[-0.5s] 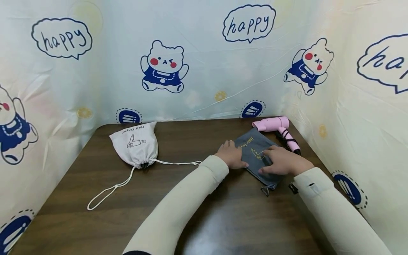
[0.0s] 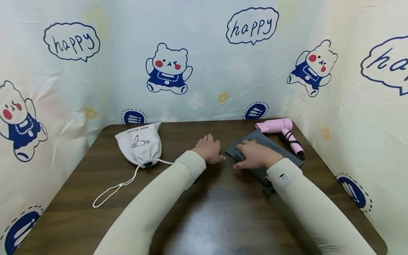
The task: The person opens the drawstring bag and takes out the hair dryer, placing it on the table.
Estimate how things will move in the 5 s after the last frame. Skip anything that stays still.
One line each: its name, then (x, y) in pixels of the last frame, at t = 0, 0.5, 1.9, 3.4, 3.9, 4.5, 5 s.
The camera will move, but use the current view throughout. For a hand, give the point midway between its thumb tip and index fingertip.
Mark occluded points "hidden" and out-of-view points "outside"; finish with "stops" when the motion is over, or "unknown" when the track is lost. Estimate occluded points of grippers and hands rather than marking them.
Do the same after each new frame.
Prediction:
white hair dryer with black cord: (149, 165) (149, 165) hidden (150, 165) (152, 165) (155, 167) (158, 169)
left hand: (216, 150) (196, 151) (143, 142) (136, 147) (139, 147) (142, 149) (146, 151)
right hand: (228, 157) (206, 155) (161, 163) (146, 164) (148, 164) (152, 166) (155, 169)

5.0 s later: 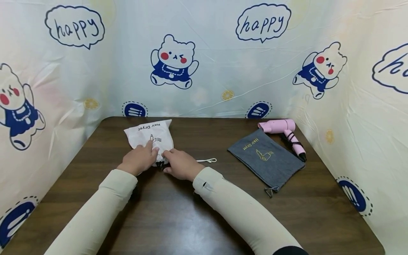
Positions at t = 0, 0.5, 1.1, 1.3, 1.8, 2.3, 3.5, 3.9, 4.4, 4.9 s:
white drawstring bag: (150, 140) (155, 141) (160, 143) (162, 144) (168, 148) (172, 151) (182, 154) stops
white hair dryer with black cord: (160, 164) (165, 167) (170, 170) (172, 173) (178, 177) (184, 180) (194, 186) stops
left hand: (148, 146) (153, 148) (158, 150) (160, 151) (166, 155) (171, 158) (181, 166) (182, 174) (182, 184) (179, 180)
right hand: (157, 164) (162, 166) (166, 170) (169, 171) (176, 174) (183, 177) (194, 184) stops

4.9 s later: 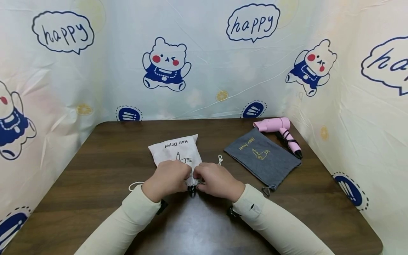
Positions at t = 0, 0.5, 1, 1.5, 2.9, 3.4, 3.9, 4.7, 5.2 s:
white hair dryer with black cord: (192, 189) (193, 187) hidden hidden (191, 175) stops
left hand: (175, 183) (177, 182) (179, 177) (179, 174) (178, 172) (177, 172) (176, 172) stops
right hand: (191, 184) (191, 181) (192, 176) (192, 172) (192, 171) stops

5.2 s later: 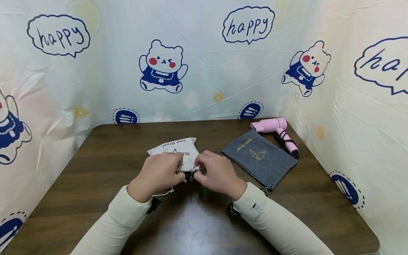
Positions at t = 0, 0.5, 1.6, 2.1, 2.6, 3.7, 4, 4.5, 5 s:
right hand: (191, 169) (192, 169) (193, 168) (194, 169) (194, 168) (195, 167) (195, 167) (196, 166) (198, 165)

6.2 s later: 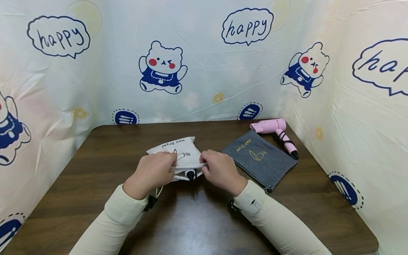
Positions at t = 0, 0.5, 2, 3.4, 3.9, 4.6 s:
white drawstring bag: (178, 154) (179, 154) (179, 158) (178, 160) (179, 161) (180, 163)
white hair dryer with black cord: (191, 174) (191, 174) (191, 174) (191, 174) (191, 174) (191, 186)
left hand: (163, 169) (163, 170) (162, 179) (158, 184) (171, 181) (162, 140)
right hand: (198, 165) (200, 163) (201, 167) (206, 170) (203, 181) (191, 194)

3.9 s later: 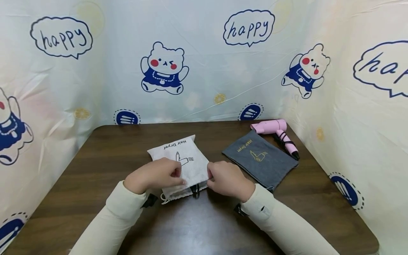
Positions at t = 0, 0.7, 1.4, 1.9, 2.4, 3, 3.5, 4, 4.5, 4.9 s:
left hand: (173, 181) (164, 140) (161, 144) (158, 147) stops
right hand: (204, 181) (193, 194) (192, 195) (195, 194) (197, 194) (200, 195) (202, 195) (203, 195) stops

